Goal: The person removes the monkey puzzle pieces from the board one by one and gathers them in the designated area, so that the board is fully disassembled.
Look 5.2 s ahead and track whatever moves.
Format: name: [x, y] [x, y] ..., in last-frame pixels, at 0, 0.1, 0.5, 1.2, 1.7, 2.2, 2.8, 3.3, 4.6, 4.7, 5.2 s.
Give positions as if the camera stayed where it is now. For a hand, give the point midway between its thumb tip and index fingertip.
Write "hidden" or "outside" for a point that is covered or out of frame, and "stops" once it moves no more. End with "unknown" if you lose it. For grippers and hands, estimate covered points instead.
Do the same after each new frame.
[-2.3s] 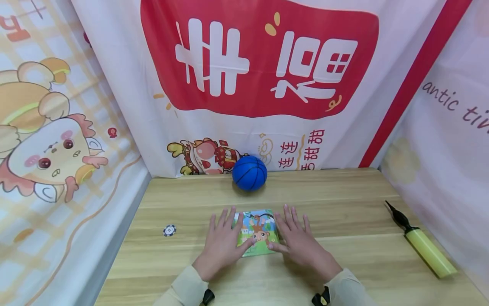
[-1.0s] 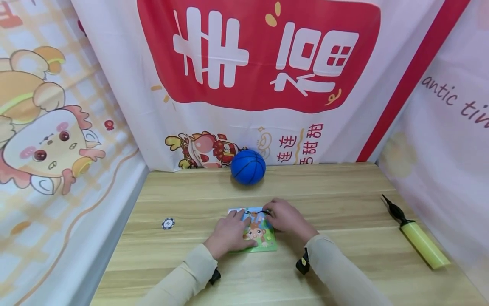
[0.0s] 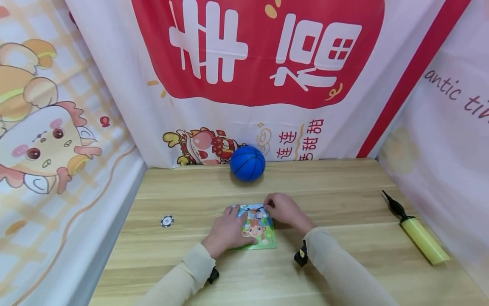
blue puzzle corner with branch: [263, 211] [262, 211] [262, 211] [307, 209] [323, 207] stops
left hand: [250, 226] [249, 226] [249, 226] [249, 226] [250, 225] [250, 226] [240, 224] stops
right hand: [261, 206] [261, 206] [261, 206] [304, 202] [319, 201] [319, 197] [276, 197] [250, 209] stops

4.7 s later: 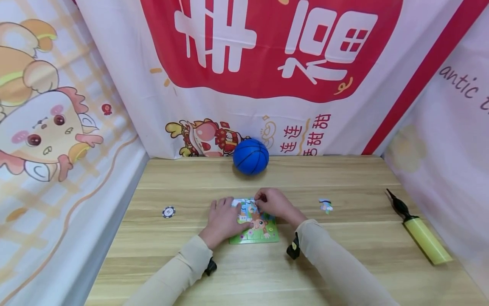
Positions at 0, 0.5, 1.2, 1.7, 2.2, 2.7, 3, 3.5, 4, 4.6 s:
blue puzzle piece with monkey tail: [251, 207] [252, 206] [295, 201] [301, 205] stops
left hand: [243, 214] [243, 214] [244, 215] [243, 214] [244, 214] [235, 210] [232, 212] [226, 213] stops
right hand: [251, 201] [253, 201] [296, 195] [302, 199] [303, 197] [278, 192] [248, 198] [234, 207] [235, 207] [235, 203]

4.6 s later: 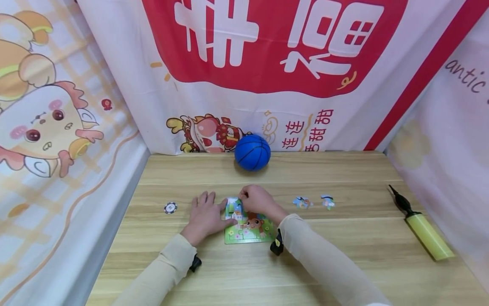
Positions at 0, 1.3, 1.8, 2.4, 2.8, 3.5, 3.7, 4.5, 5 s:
puzzle corner with green leaves: [235, 206] [274, 203] [275, 202] hidden hidden hidden hidden hidden hidden
left hand: [228, 209] [224, 209] [222, 209] [232, 209] [236, 213] [242, 215] stops
right hand: [237, 200] [273, 195] [274, 196] [255, 209] [254, 216] [253, 216] [254, 216] [254, 214] [254, 212]

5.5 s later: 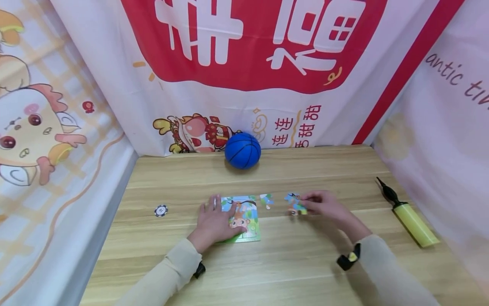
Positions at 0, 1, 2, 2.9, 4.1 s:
blue-green puzzle edge piece: [298, 207] [322, 216] stops
puzzle piece with monkey face: [237, 219] [237, 219] [237, 219] [235, 220] [298, 217]
right hand: [296, 201] [322, 207] [236, 209] [228, 209] [295, 208]

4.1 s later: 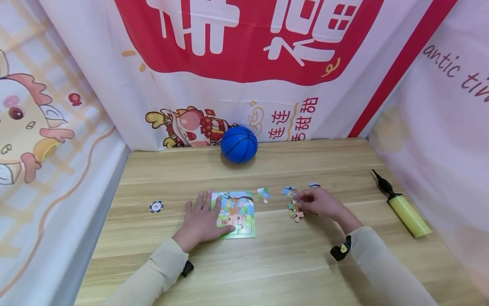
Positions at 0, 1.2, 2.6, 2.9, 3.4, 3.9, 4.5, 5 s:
puzzle piece with little house: [222, 213] [222, 213] [216, 215] [216, 215] [254, 216] [268, 217] hidden hidden
right hand: [292, 202] [254, 207] [217, 209] [216, 210] [253, 209] [268, 210] [251, 211] [238, 220]

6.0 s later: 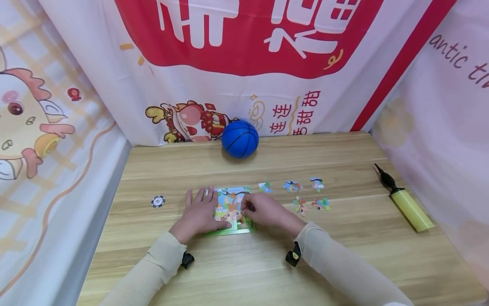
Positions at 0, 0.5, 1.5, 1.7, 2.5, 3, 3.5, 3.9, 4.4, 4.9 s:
green puzzle corner piece: [244, 222] [262, 219] [330, 226] [331, 225] [329, 224] [329, 224] [329, 224] [329, 224] hidden hidden
green puzzle piece with flower: [232, 226] [232, 226] [232, 226] [232, 226] [232, 226] [232, 226] [229, 222] [239, 222] [302, 228] [306, 227]
right hand: [239, 211] [258, 209] [325, 214] [324, 211] [239, 211] [230, 218] [230, 217] [243, 217] [303, 223] [307, 220]

